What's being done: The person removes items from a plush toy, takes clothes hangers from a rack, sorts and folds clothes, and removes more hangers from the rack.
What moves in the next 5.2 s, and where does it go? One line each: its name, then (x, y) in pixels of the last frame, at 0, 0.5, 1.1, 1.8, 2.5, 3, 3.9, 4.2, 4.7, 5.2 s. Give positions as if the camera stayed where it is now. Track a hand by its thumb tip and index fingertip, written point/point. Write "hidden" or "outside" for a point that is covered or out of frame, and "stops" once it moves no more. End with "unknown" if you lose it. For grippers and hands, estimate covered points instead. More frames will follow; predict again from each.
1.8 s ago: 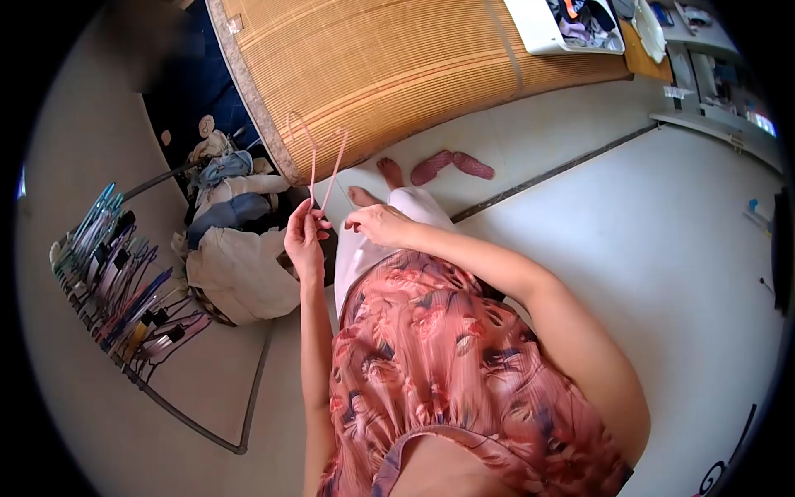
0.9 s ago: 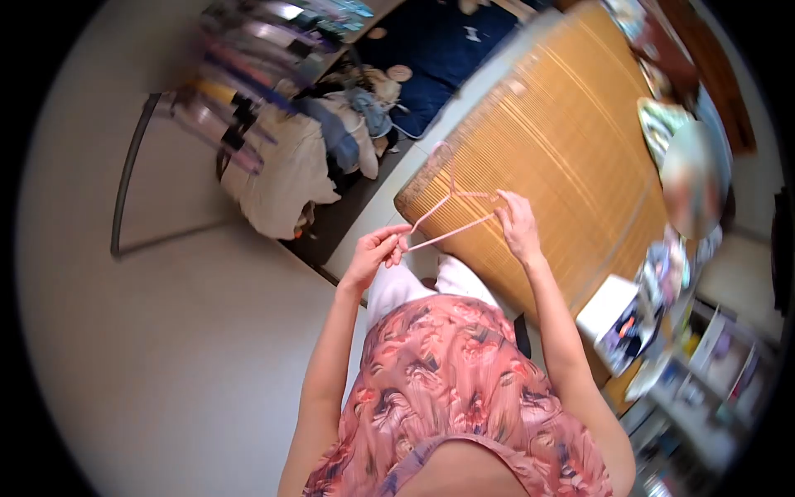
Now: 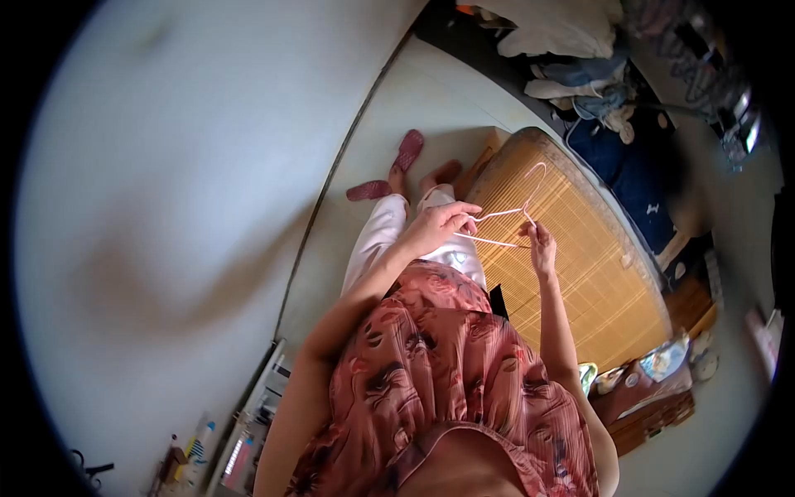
thin pink hanger: (509, 226) (501, 211) (523, 222) (475, 174) (480, 156) (533, 159) (735, 235) (697, 175) (634, 111) (622, 77)
left hand: (467, 218)/(478, 210) (448, 203)/(459, 195) (450, 126)/(463, 121) (358, 100)/(370, 95) (360, 161)/(368, 152) (450, 149)/(458, 143) (565, 17)/(572, 23) (556, 24)/(563, 28) (574, 63)/(573, 59) (546, 28)/outside
right hand: (531, 226)/(524, 229) (529, 218)/(525, 215) (527, 265)/(525, 255) (481, 218)/(474, 211) (508, 189)/(498, 185) (545, 209)/(538, 201) (697, 238)/(703, 238) (641, 185)/(643, 185) (636, 137)/(630, 133) (618, 94)/(617, 94)

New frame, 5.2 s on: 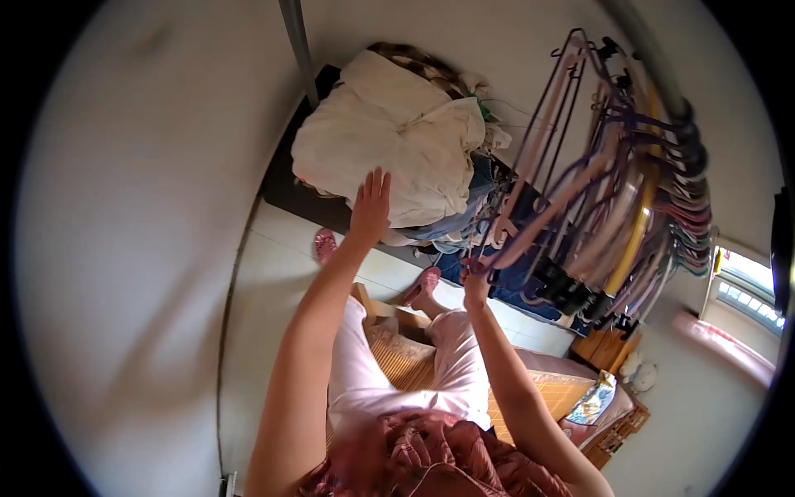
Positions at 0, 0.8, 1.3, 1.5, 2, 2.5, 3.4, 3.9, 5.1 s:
thin pink hanger: (478, 236) (480, 281) (508, 342) (535, 359) (537, 410) (536, 440) (527, 388) (517, 346) (458, 292)
bundle of clothes with white jacket: (391, 143) (434, 241) (468, 360) (500, 387) (574, 442) (521, 454) (513, 421) (504, 450) (504, 450)
bundle of clothes with bright blue top: hidden hidden (419, 170) (419, 170) (419, 170) (419, 170) (419, 170) (419, 170) (413, 199)
left hand: (386, 213)/(388, 175) (415, 277)/(431, 262) (452, 395)/(474, 389) (465, 419)/(490, 414) (522, 396)/(543, 383) (487, 415)/(492, 408) (495, 409)/(501, 401) (489, 355)/(494, 347) (405, 271)/(410, 250)
right hand: (473, 259)/(472, 260) (471, 305)/(458, 299) (477, 373)/(471, 363) (493, 396)/(490, 384) (550, 472)/(560, 460) (510, 448)/(512, 447) (518, 411)/(525, 408) (507, 369)/(504, 363) (462, 312)/(455, 308)

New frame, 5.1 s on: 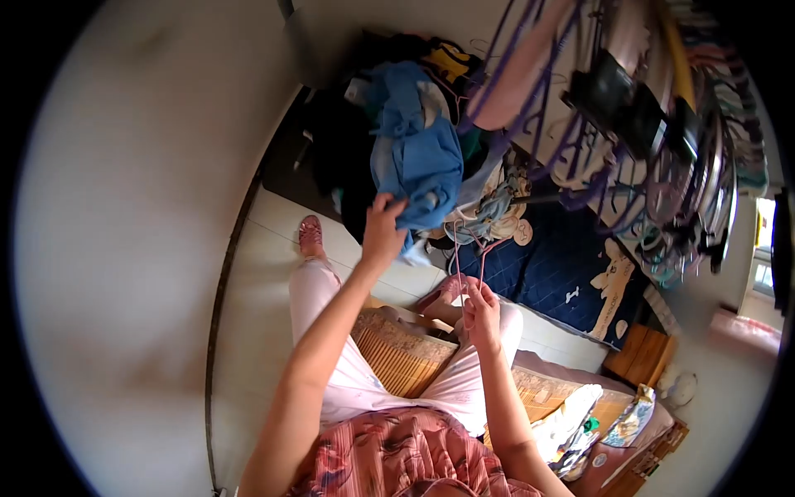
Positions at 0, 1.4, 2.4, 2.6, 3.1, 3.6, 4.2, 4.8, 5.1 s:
thin pink hanger: (470, 258) hidden (537, 400) (518, 361) (399, 214) (352, 202) (381, 221) (381, 261) (381, 289)
pink plastic hanger: hidden hidden hidden (445, 104) (445, 104) (445, 104) (415, 179) (438, 268) (467, 305)
bundle of clothes with bright blue top: (410, 149) (607, 434) (555, 430) stops
black printed clothes: hidden (403, 149) (403, 149) (403, 149) (403, 149) (403, 149) (410, 199) (404, 288) (412, 314)
left hand: (400, 229)/(406, 200) (585, 488)/(608, 490) (520, 421)/(528, 412) (507, 373)/(512, 364) (399, 245)/(402, 237) (362, 227)/(364, 219) (401, 217)/(404, 226) (418, 316)/(421, 302) (421, 348)/(423, 326)
right hand: (475, 285)/(467, 281) (604, 495)/(606, 485) (522, 440)/(526, 431) (511, 406)/(509, 397) (431, 269)/(435, 253) (442, 148)/(465, 114) (441, 235)/(441, 216) (451, 355)/(470, 333) (452, 348)/(463, 319)

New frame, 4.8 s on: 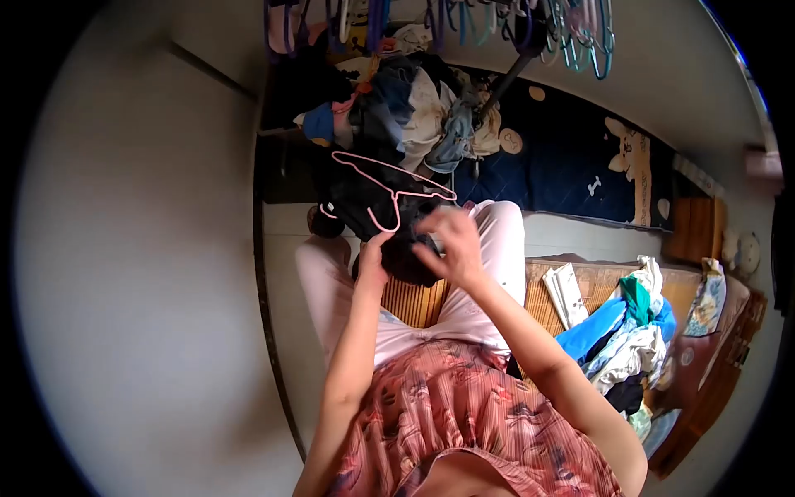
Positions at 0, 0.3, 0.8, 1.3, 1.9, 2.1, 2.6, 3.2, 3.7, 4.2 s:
thin pink hanger: (331, 195) (331, 213) (489, 255) (625, 296) (662, 365) (637, 337) (630, 345) (588, 337) (590, 318) (602, 346)
pink plastic hanger: (395, 185) (422, 201) (573, 251) (679, 306) (657, 427) (621, 436) (624, 383) (610, 353) (603, 338) (609, 364)
black printed clothes: (379, 217) (377, 229) (525, 223) (593, 274) (635, 373) (644, 350) stops
left hand: (391, 233)/(393, 222) (394, 257)/(391, 237) (552, 321)/(563, 277) (627, 306)/(633, 286) (632, 362)/(639, 353) (615, 340)/(622, 330) (611, 354)/(615, 334) (580, 338)/(574, 334) (578, 327)/(578, 324) (578, 368)/(586, 355)
right hand: (420, 251)/(420, 217) (420, 245)/(424, 215) (556, 308)/(570, 268) (653, 332)/(667, 314) (640, 416)/(647, 423) (620, 422)/(617, 418) (605, 371)/(616, 360) (579, 353)/(589, 344) (599, 348)/(598, 348) (592, 376)/(591, 361)

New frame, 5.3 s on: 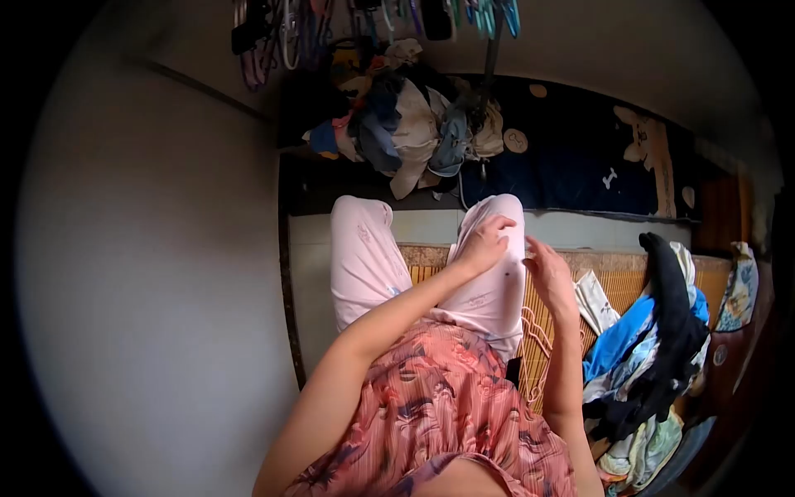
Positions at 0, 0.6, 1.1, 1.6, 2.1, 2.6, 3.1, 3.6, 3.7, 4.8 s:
denim and plaid clothes bundle: (379, 124) (373, 120) (369, 131) (410, 160) (496, 207) (641, 302) (640, 389) (624, 382) stops
small light blue garment: (451, 140) (451, 140) (451, 140) (451, 140) (451, 140) (451, 140) (451, 140) (451, 140) (451, 140) (449, 157)
left hand: (503, 237)/(512, 224) (388, 127)/(351, 139) (366, 136)/(366, 137) (418, 226)/(413, 203) (443, 222)/(434, 166) (623, 229)/(636, 176) (566, 367)/(586, 361) (504, 218)/(511, 208) (472, 196)/(479, 189) (457, 141)/(454, 127)
right hand: (530, 262)/(531, 238) (421, 210)/(420, 202) (430, 215)/(427, 207) (450, 171)/(440, 188) (530, 266)/(524, 227) (638, 396)/(675, 388) (642, 426)/(660, 439) (497, 245)/(501, 234) (473, 214)/(476, 209) (484, 144)/(488, 140)

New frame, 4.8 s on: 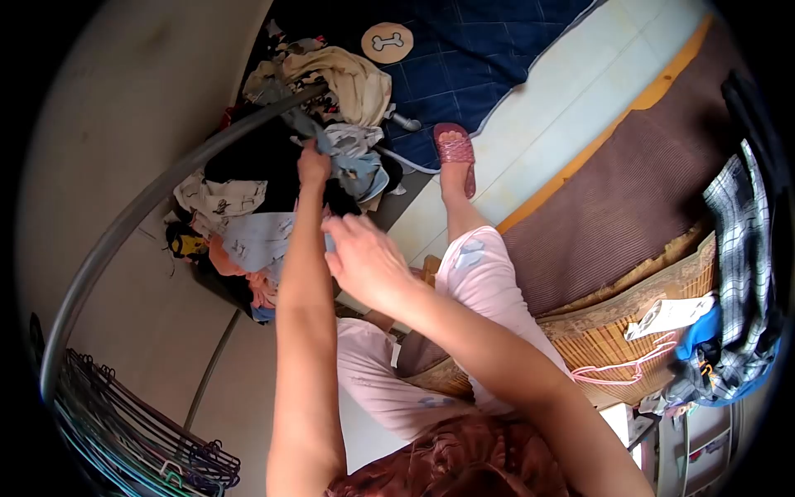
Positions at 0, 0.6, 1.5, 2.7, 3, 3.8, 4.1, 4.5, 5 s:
small light blue garment: (352, 168) (372, 214) (398, 192) hidden hidden (471, 404) hidden (730, 419) (688, 390)
cream and patterned clothes bundle: (348, 84) (348, 84) (341, 118) outside outside (705, 473) hidden hidden (762, 343)
left hand: (333, 154)/(312, 139) (335, 241)/(338, 231) (342, 143)/(320, 126) outside outside (559, 425)/(582, 452) unknown
right hand: (336, 254)/(333, 229) (368, 256)/(369, 242) (380, 247)/(377, 235) outside/(434, 481) outside unknown

